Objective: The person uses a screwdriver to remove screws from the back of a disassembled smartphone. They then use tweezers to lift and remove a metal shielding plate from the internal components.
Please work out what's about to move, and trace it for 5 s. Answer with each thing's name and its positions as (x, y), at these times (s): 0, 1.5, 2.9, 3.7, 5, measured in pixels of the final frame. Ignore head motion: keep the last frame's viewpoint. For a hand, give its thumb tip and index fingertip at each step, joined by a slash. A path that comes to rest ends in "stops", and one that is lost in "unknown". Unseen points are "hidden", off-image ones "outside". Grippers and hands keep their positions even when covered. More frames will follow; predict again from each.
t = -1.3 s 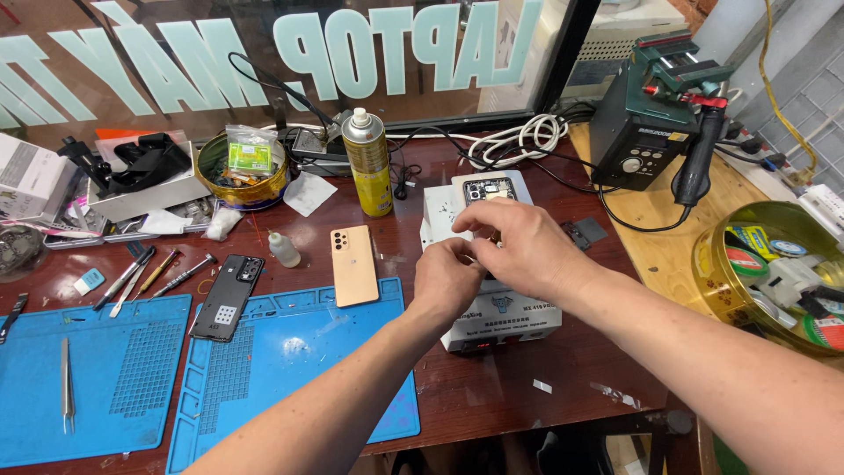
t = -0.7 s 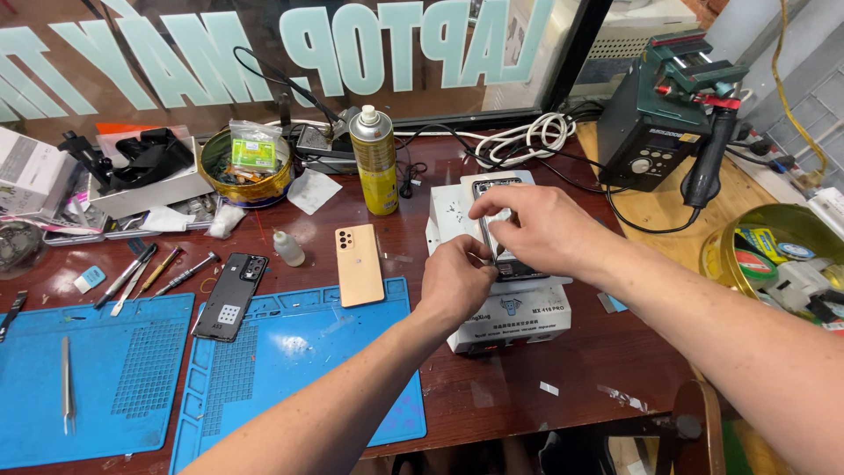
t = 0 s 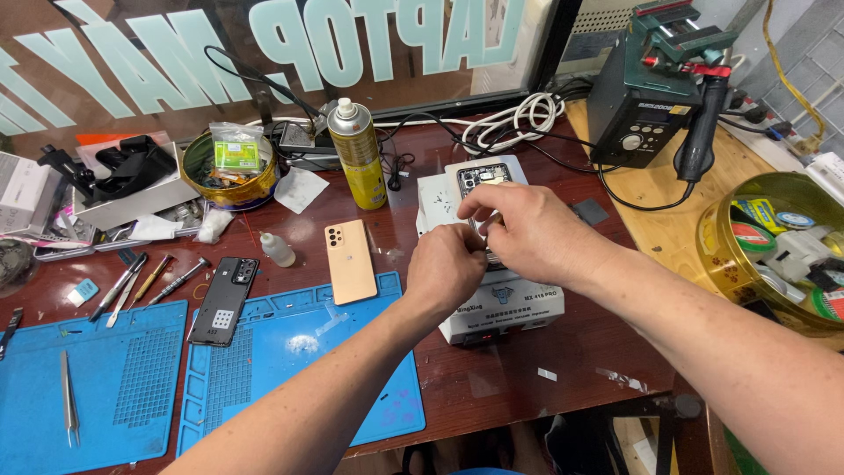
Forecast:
gold-handled screwdriver: hidden (581, 219) hidden hidden (506, 231)
left hand: (476, 256)/(480, 252) (434, 202)/(429, 195) (483, 264)/(477, 252) (481, 265)/(478, 257) (477, 270)/(476, 255)
right hand: (493, 226)/(465, 213) (571, 212)/(560, 193) (487, 233)/(501, 229) (490, 225)/(461, 225) (510, 231)/(474, 217)

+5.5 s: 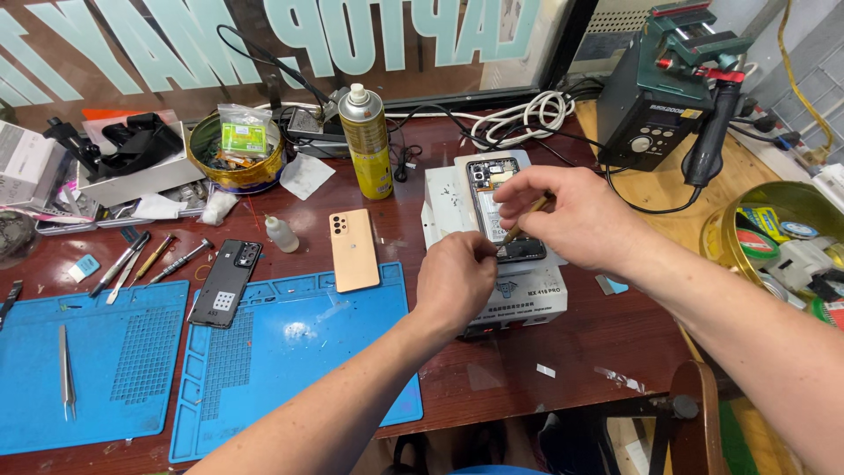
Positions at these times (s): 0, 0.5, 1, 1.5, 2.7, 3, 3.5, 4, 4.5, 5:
gold-handled screwdriver: (524, 219) (582, 207) (580, 203) (574, 216) (542, 230) hidden hidden hidden (528, 220) (534, 221)
left hand: (489, 258)/(492, 254) (496, 260)/(502, 252) (442, 202)/(428, 180) (441, 194)/(436, 183) (495, 255)/(480, 232) (506, 262)/(498, 243) (505, 264)/(496, 253) (500, 269)/(495, 248) (501, 269)/(502, 252) (496, 264)/(502, 256)
right hand: (521, 218)/(499, 203) (573, 207)/(554, 189) (570, 200)/(555, 181) (563, 214)/(547, 197) (539, 232)/(522, 222) (520, 214)/(517, 207) (505, 240)/(472, 236) (525, 224)/(497, 208) (522, 224)/(500, 212) (529, 226)/(508, 213)

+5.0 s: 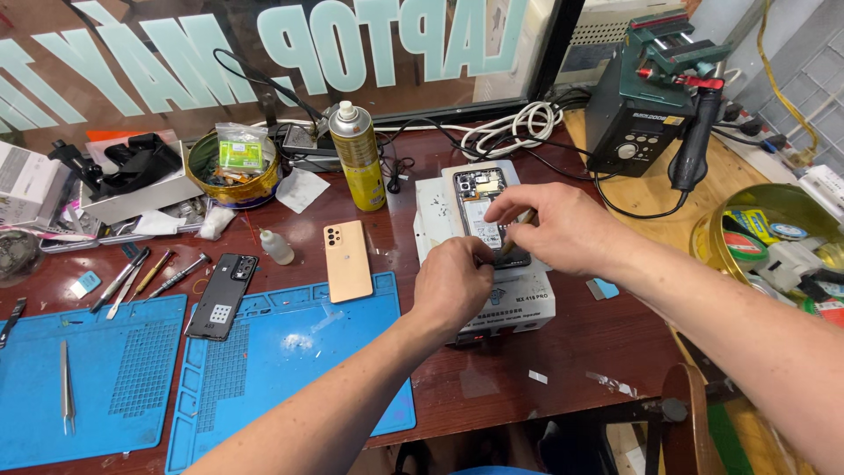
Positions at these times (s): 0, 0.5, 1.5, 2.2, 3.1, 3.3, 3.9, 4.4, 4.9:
gold-handled screwdriver: (517, 227) (514, 227) (596, 264) (572, 313) hidden hidden hidden hidden hidden
long metal tweezers: (67, 384) (67, 384) (67, 384) (67, 384) (67, 384) (67, 384) (197, 341) (273, 316) (503, 197)
left hand: (483, 270)/(489, 262) (484, 268)/(488, 260) (431, 209)/(428, 206) (504, 266)/(500, 244) (496, 255)/(487, 243) (467, 242)/(459, 242) (292, 278)/(284, 266) (274, 303)/(261, 306) (479, 205)/(470, 187)
right hand: (512, 232)/(492, 220) (519, 224)/(486, 212) (615, 243)/(606, 243) (565, 290)/(574, 271) (519, 241)/(507, 226) (476, 244)/(466, 239) (464, 254)/(453, 246) (465, 246)/(453, 241) (475, 229)/(475, 214)

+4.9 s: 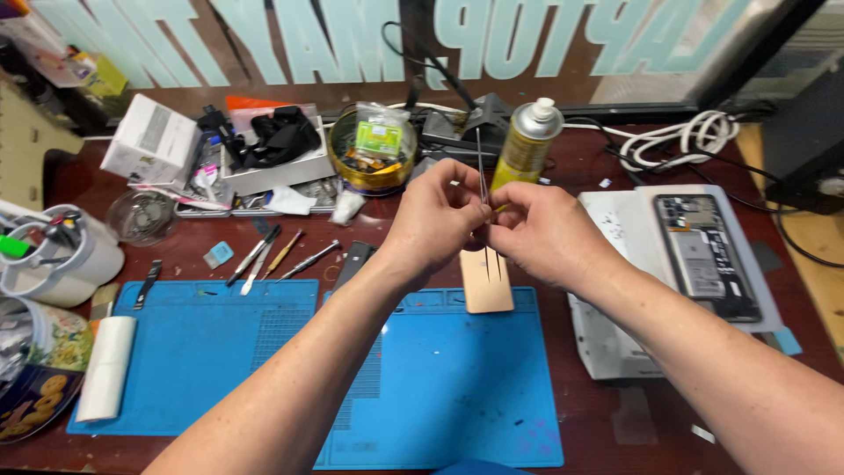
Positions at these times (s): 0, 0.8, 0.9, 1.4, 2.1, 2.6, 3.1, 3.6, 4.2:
long metal tweezers: (487, 208) (601, 172) (600, 172) (578, 165) (570, 168) (624, 177) (651, 183) (552, 218) (437, 210)
small black shielding plate: (729, 310) (729, 310) (729, 310) (729, 310) (533, 257) (533, 258) (502, 240) (440, 252) (479, 260)
left hand: (488, 206)/(480, 185) (529, 285)/(509, 252) (528, 281)/(512, 253) (529, 276)/(516, 255) (530, 280)/(512, 251) (526, 283)/(513, 257) (504, 259)/(498, 241) (441, 252)/(436, 242) (473, 264)/(477, 252)
right hand: (483, 230)/(485, 214) (566, 211)/(573, 210) (562, 213)/(570, 214) (548, 211)/(554, 211) (540, 208)/(541, 215) (564, 207)/(564, 216) (591, 198)/(587, 202) (544, 253)/(549, 248) (514, 228)/(501, 237)

